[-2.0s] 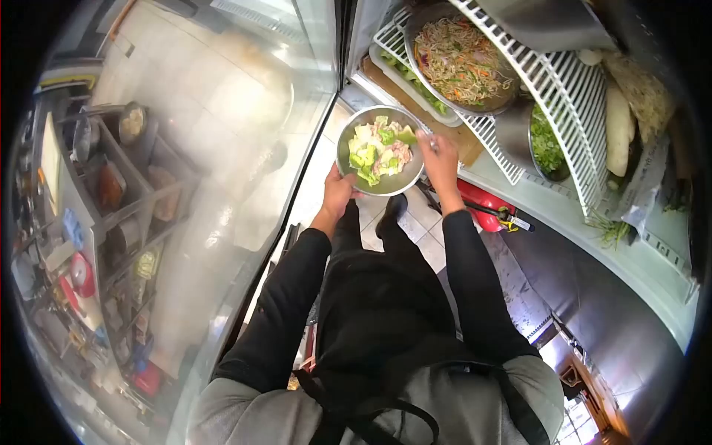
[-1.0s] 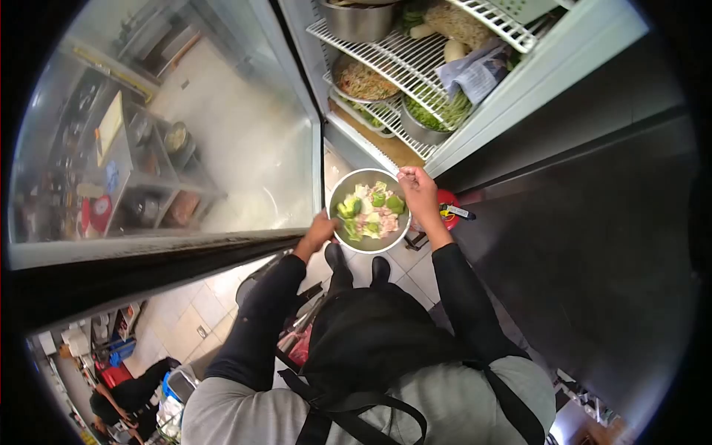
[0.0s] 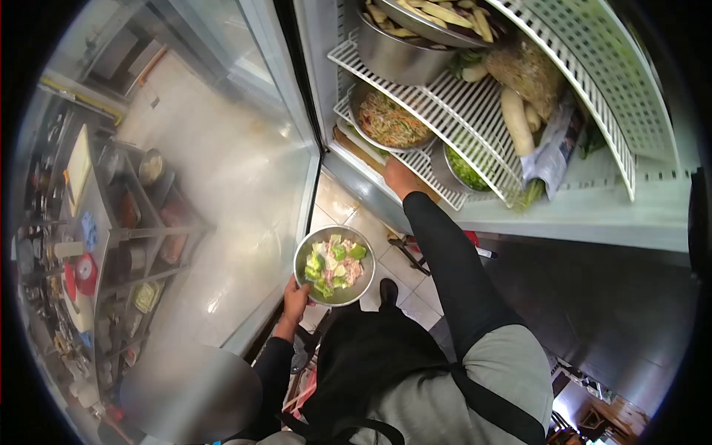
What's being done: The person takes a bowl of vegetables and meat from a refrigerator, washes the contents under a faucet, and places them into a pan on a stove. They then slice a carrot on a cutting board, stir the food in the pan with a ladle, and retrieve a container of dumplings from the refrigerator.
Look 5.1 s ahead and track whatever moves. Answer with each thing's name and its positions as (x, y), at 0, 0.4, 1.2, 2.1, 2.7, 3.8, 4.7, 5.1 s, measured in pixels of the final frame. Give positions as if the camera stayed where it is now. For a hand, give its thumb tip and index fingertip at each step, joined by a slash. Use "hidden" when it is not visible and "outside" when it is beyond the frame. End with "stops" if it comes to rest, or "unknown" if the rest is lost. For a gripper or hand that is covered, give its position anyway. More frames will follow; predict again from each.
steel mixing bowl: (335, 265) (325, 260) (381, 308) (416, 343) (312, 354) (190, 405) (146, 423) (144, 431)
left hand: (309, 286)/(307, 271) (300, 282)/(299, 267) (355, 330)/(358, 311) (394, 367)/(388, 355) (318, 381)/(305, 369) (210, 414)/(212, 414) (153, 426)/(157, 427) (149, 433)/(154, 435)
right hand: (386, 162)/(387, 158) (385, 161)/(386, 163) (436, 333)/(441, 324) (476, 349)/(478, 347) (424, 298)/(421, 293) (135, 271)/(134, 270) (109, 388)/(108, 385) (113, 424)/(112, 422)

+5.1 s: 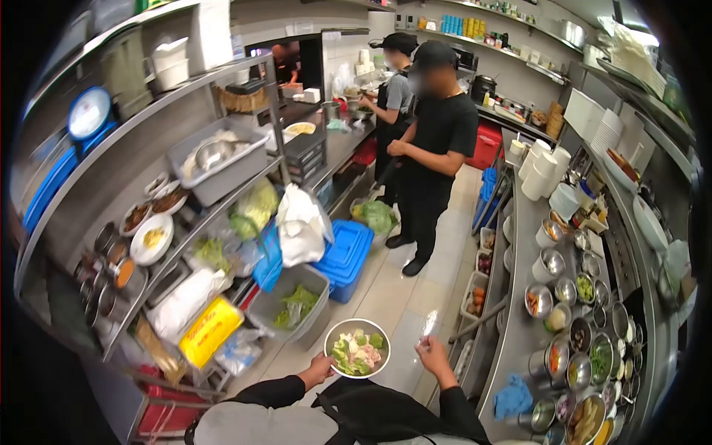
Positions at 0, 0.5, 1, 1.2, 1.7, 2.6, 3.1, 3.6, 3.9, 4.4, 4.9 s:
steel mixing bowl: (357, 348) (435, 267) (472, 218) (471, 201) (462, 171) (458, 126) (473, 116) (491, 119) (509, 122) (537, 138) (568, 156)
left hand: (336, 362)/(335, 352) (416, 273)/(415, 268) (461, 222)/(457, 221) (462, 205)/(457, 205) (457, 175)/(453, 175) (454, 127)/(452, 128) (468, 116)/(467, 117) (485, 116)/(485, 117) (503, 117)/(504, 119) (531, 133)/(531, 134) (562, 151)/(563, 153)
right hand: (418, 347)/(424, 343) (485, 283)/(488, 282) (507, 199)/(508, 197) (494, 178)/(494, 177) (474, 147)/(474, 146) (473, 116)/(474, 115) (492, 108)/(494, 109) (504, 110)/(506, 111) (518, 113)/(520, 114) (549, 129)/(550, 131) (574, 146)/(575, 148)

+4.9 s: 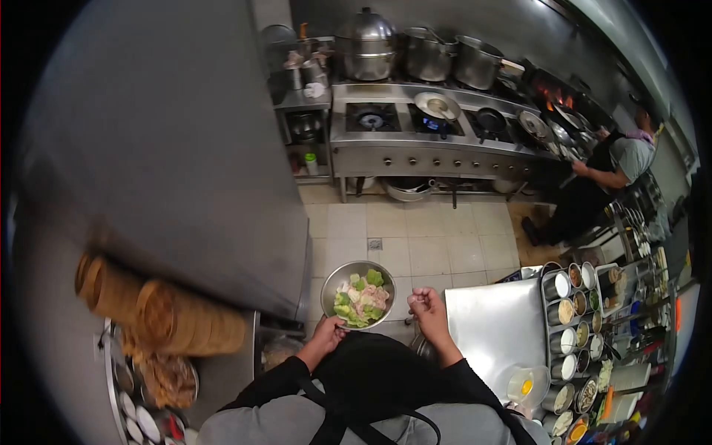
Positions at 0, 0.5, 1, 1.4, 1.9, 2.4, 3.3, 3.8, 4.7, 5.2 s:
steel mixing bowl: (358, 295) (359, 181) (329, 101) (294, 74) (244, 82) (237, 78) (237, 78) (243, 76) (244, 79) (247, 69)
left hand: (341, 321)/(341, 314) (348, 201)/(349, 202) (327, 115)/(326, 116) (295, 85)/(291, 87) (245, 91)/(242, 93) (236, 83)/(230, 88) (234, 82)/(228, 87) (237, 81)/(233, 85) (240, 84)/(236, 88) (244, 75)/(238, 76)
right hand: (411, 300)/(415, 294) (416, 183)/(419, 182) (381, 99)/(383, 99) (369, 86)/(371, 86) (306, 52)/(305, 49) (252, 58)/(251, 61) (251, 76)/(250, 76) (243, 68)/(246, 68) (241, 64)/(241, 66) (246, 73)/(252, 63)

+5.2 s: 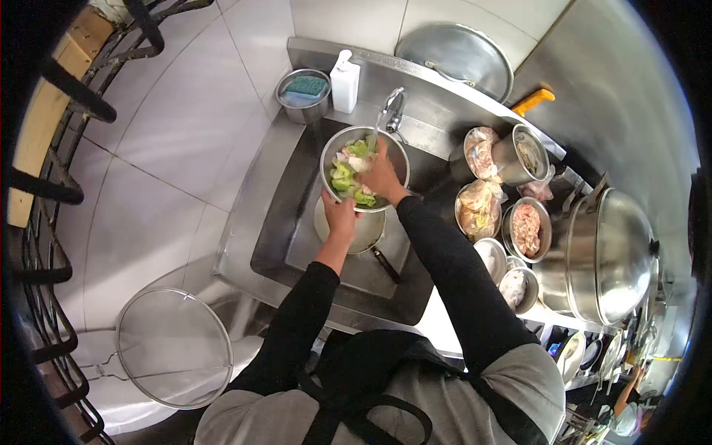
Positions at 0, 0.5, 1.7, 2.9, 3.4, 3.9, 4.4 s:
steel mixing bowl: (365, 168) (345, 174) (359, 171) (363, 155) (379, 171) (415, 184) (422, 186)
left hand: (353, 200)/(333, 181) (333, 202)/(319, 187) (343, 200)/(333, 186) (386, 165)/(389, 154) (395, 181)/(400, 174) (415, 223)/(411, 166) (435, 221)/(431, 170)
right hand: (356, 172)/(380, 137) (356, 135)/(351, 135) (359, 152)/(357, 144) (380, 183)/(374, 183) (395, 199)/(388, 198) (436, 214)/(435, 201) (445, 219)/(454, 195)

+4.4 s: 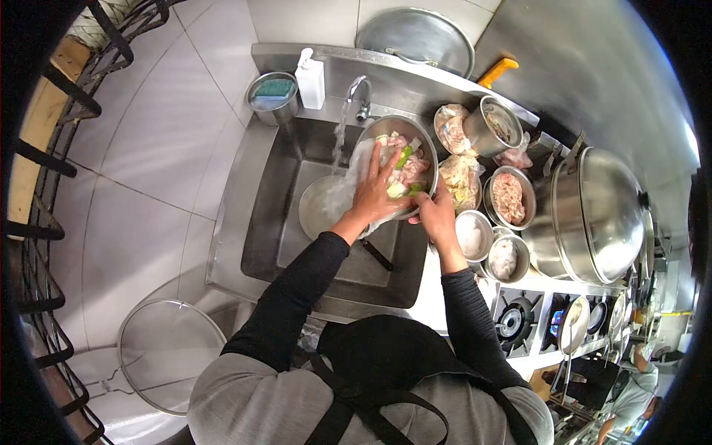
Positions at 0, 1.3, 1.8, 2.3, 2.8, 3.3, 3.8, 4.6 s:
steel mixing bowl: (394, 167) (399, 156) (414, 191) (560, 319) (586, 337) (604, 335) (597, 338) (309, 161)
right hand: (421, 195)/(427, 172) (432, 198)/(450, 156) (438, 232)/(431, 228) (544, 351)/(542, 346) (584, 347)/(596, 349) (593, 348)/(607, 342) (587, 363)/(586, 359) (362, 150)/(368, 146)

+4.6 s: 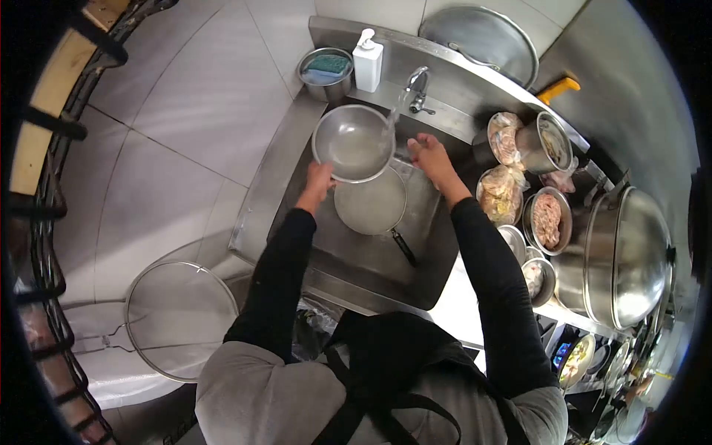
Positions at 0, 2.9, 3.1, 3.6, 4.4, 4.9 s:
steel mixing bowl: (354, 144) (556, 423) outside outside outside hidden
left hand: (333, 165)/(333, 160) (547, 429)/(553, 419) outside outside outside outside
right hand: (412, 143)/(418, 139) outside outside outside outside outside

